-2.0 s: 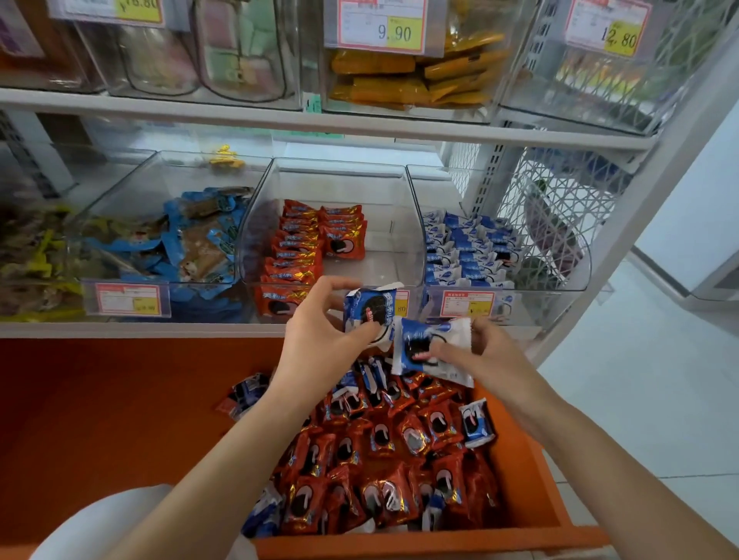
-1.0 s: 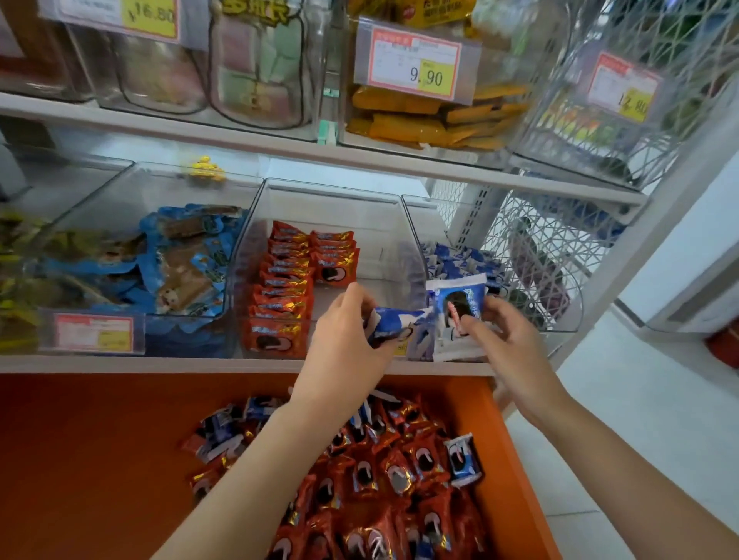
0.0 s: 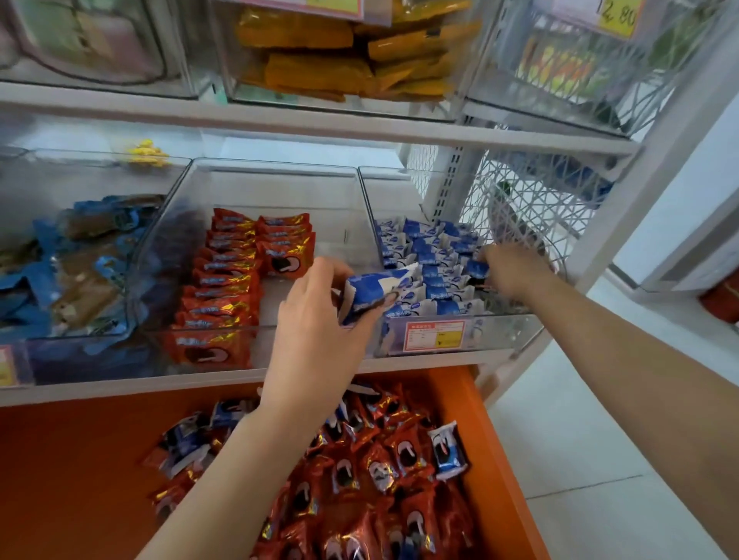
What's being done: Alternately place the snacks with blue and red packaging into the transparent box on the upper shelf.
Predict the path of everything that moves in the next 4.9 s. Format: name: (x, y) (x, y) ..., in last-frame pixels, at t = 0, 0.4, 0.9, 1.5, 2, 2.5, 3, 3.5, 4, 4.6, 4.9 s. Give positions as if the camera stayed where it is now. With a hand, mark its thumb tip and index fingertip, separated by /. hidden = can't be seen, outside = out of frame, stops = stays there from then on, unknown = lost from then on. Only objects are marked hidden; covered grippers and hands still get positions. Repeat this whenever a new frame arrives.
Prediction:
blue and white cookie packet: (477, 267) (469, 266) (469, 267) (474, 269) (492, 286) (492, 286) (492, 286) hidden hidden hidden hidden
blue and white cookie packet: (379, 292) (376, 293) (382, 300) (396, 312) (418, 333) (433, 388) (443, 367) (509, 301) (486, 262) (480, 274) (480, 280)
left hand: (381, 305)/(362, 279) (379, 309)/(359, 280) (385, 315)/(366, 285) (405, 326)/(384, 298) (433, 339)/(417, 311) (400, 346)/(412, 365) (408, 339)/(417, 342) (374, 365)/(364, 324) (384, 358)/(362, 335) stops
right hand: (497, 269)/(486, 259) (489, 259)/(469, 255) (488, 268)/(469, 263) (484, 273)/(474, 246) (437, 319)/(419, 305) (438, 397)/(431, 358) (441, 376)/(442, 350) (516, 309)/(528, 290) (507, 269)/(506, 253) (491, 285)/(482, 268) (493, 285)/(483, 274)

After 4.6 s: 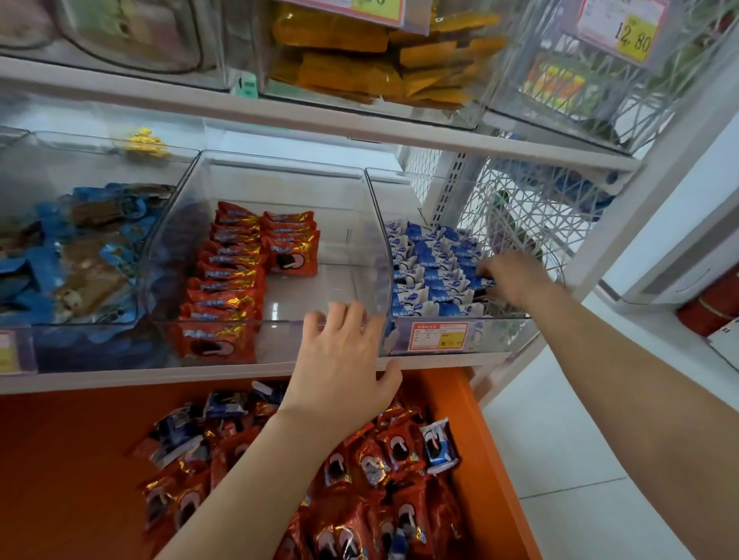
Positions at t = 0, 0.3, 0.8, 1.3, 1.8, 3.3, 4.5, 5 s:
blue and white cookie packet: (479, 278) (478, 284) (486, 288) (483, 295) stops
red cookie packet: hidden hidden hidden hidden hidden (364, 488) (424, 479) (347, 472)
red cookie packet: hidden hidden hidden hidden hidden (240, 474) (363, 495) (283, 515)
left hand: (394, 355)/(372, 331) (393, 355)/(373, 331) (392, 355)/(373, 327) (345, 406)/(348, 349) (292, 509)/(282, 467) (248, 518)/(279, 493) (365, 494)/(352, 478) (301, 504)/(270, 478)
right hand: (489, 289)/(481, 273) (491, 290)/(482, 279) (487, 270)/(491, 264) (479, 376)/(477, 340) (411, 486)/(408, 448) (347, 526)/(349, 493) (417, 496)/(424, 449) (335, 473)/(342, 428)

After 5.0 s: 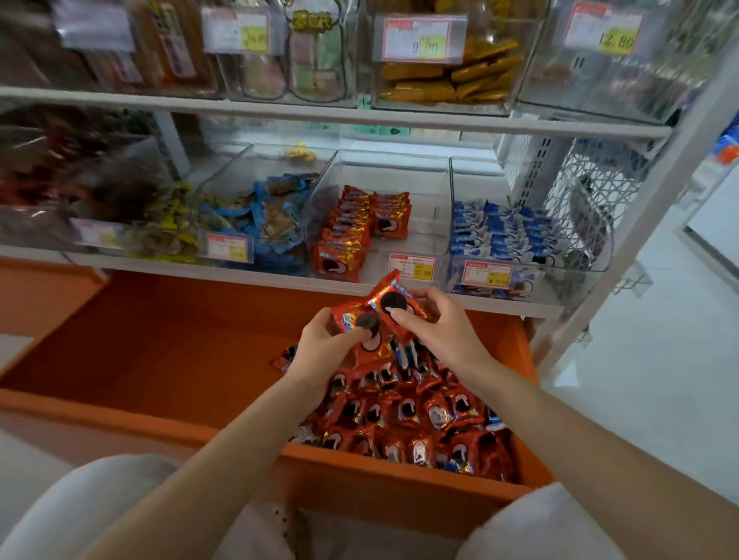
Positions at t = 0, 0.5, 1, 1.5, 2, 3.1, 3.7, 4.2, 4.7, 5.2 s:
red cookie packet: (396, 305) (354, 316) (392, 289) (398, 231) (380, 211) (375, 216) (351, 201) (351, 201) (351, 201) hidden
red cookie packet: (363, 333) (327, 314) (325, 290) (338, 232) (327, 214) (332, 216) (344, 227) (355, 241) (358, 255) (390, 217)
left hand: (372, 326)/(358, 316) (327, 293)/(327, 287) (338, 282)/(329, 263) (345, 228)/(325, 214) (336, 214)/(315, 207) (340, 217)/(323, 208) (349, 225)/(332, 204) (334, 215)/(337, 225) (333, 221)/(340, 233) (347, 257)/(344, 224)
right hand: (390, 307)/(399, 293) (359, 314)/(370, 298) (401, 284)/(410, 267) (407, 242)/(420, 224) (392, 227)/(400, 217) (385, 226)/(389, 214) (362, 226)/(356, 211) (368, 242)/(372, 225) (374, 257)/(374, 241) (397, 219)/(410, 209)

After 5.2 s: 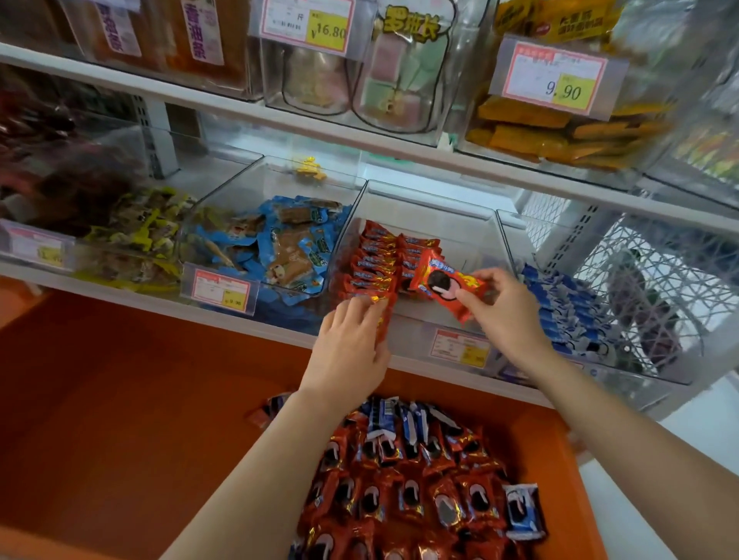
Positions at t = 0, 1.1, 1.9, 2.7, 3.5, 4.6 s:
red cookie packet: (446, 284) (420, 289) (423, 294) stops
left hand: (386, 329)/(385, 284) (381, 343)/(379, 315) (384, 347)/(384, 306) (357, 439)/(359, 419) (332, 460)/(324, 421) (328, 460)/(333, 433)
right hand: (452, 286)/(466, 274) (424, 288)/(431, 279) (417, 311)/(418, 288) (455, 471)/(441, 430) (428, 450)/(446, 428) (431, 444)/(447, 445)

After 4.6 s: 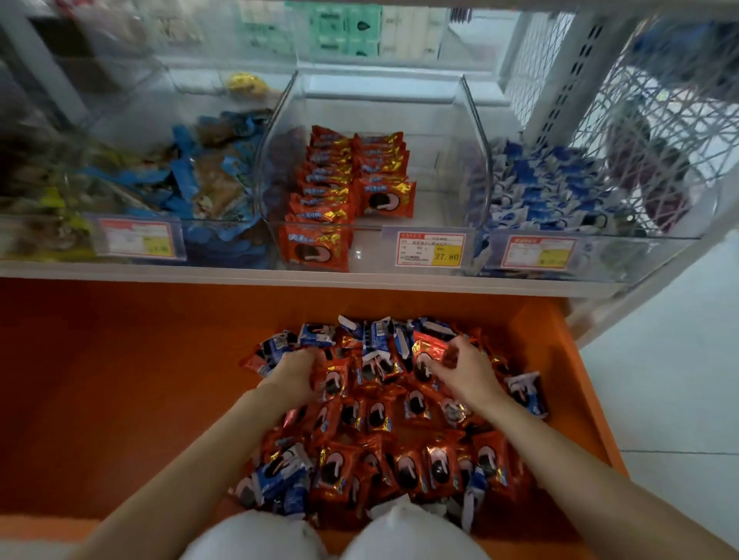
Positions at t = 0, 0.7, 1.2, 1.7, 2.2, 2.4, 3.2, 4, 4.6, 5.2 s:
red cookie packet: (432, 356) (413, 318) (372, 274) (390, 292) (404, 286) (406, 275) (367, 185) (360, 202) (343, 183) (343, 183)
red cookie packet: (331, 379) (334, 286) (302, 248) (332, 290) (341, 290) (306, 259) (290, 199) (290, 191) (317, 212) (335, 212)
left hand: (318, 390)/(321, 363) (351, 275)/(328, 228) (324, 259)/(302, 225) (335, 285)/(357, 239) (348, 289)/(327, 264) (326, 263)/(291, 241) (302, 192)/(265, 175) (299, 183)/(268, 164) (320, 204)/(289, 172) (285, 182)/(300, 199)
right hand: (420, 355)/(438, 353) (395, 310)/(405, 279) (357, 260)/(367, 233) (358, 263)/(380, 245) (387, 268)/(401, 244) (399, 266)/(416, 240) (396, 194)/(393, 171) (379, 205)/(378, 182) (360, 160)/(354, 155) (347, 210)/(349, 188)

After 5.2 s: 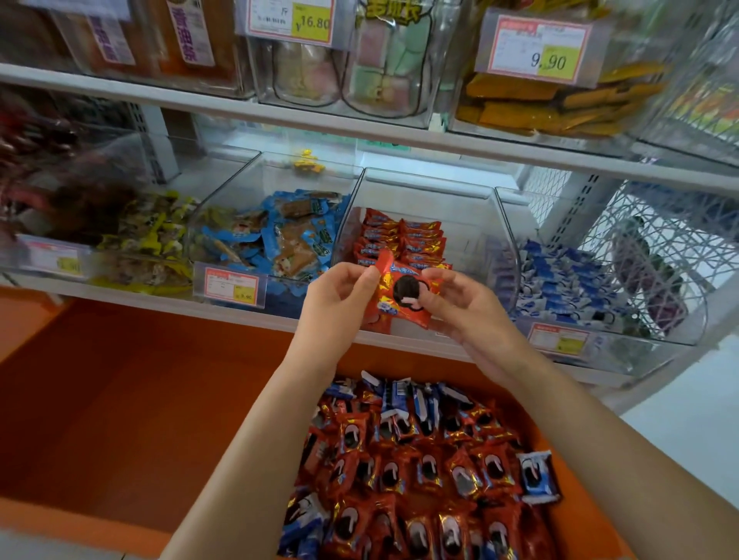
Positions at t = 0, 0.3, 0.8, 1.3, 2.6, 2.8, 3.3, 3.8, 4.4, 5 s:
red cookie packet: (405, 292) (399, 301) (401, 306) (450, 269) (421, 287) stops
left hand: (376, 268)/(384, 281) (371, 264)/(376, 279) (371, 268)/(377, 283) (407, 312)/(406, 277) (412, 319)/(409, 282) (411, 319)/(409, 283) (391, 329)/(405, 277) (356, 420)/(355, 394) (366, 477)/(341, 441) (349, 458)/(339, 437)
right hand: (418, 293)/(416, 275) (403, 312)/(412, 291) (408, 306)/(407, 290) (447, 272)/(455, 254) (422, 286)/(422, 273) (427, 283)/(422, 275) (442, 342)/(436, 301) (424, 438)/(407, 403) (393, 465)/(411, 451) (392, 467)/(409, 452)

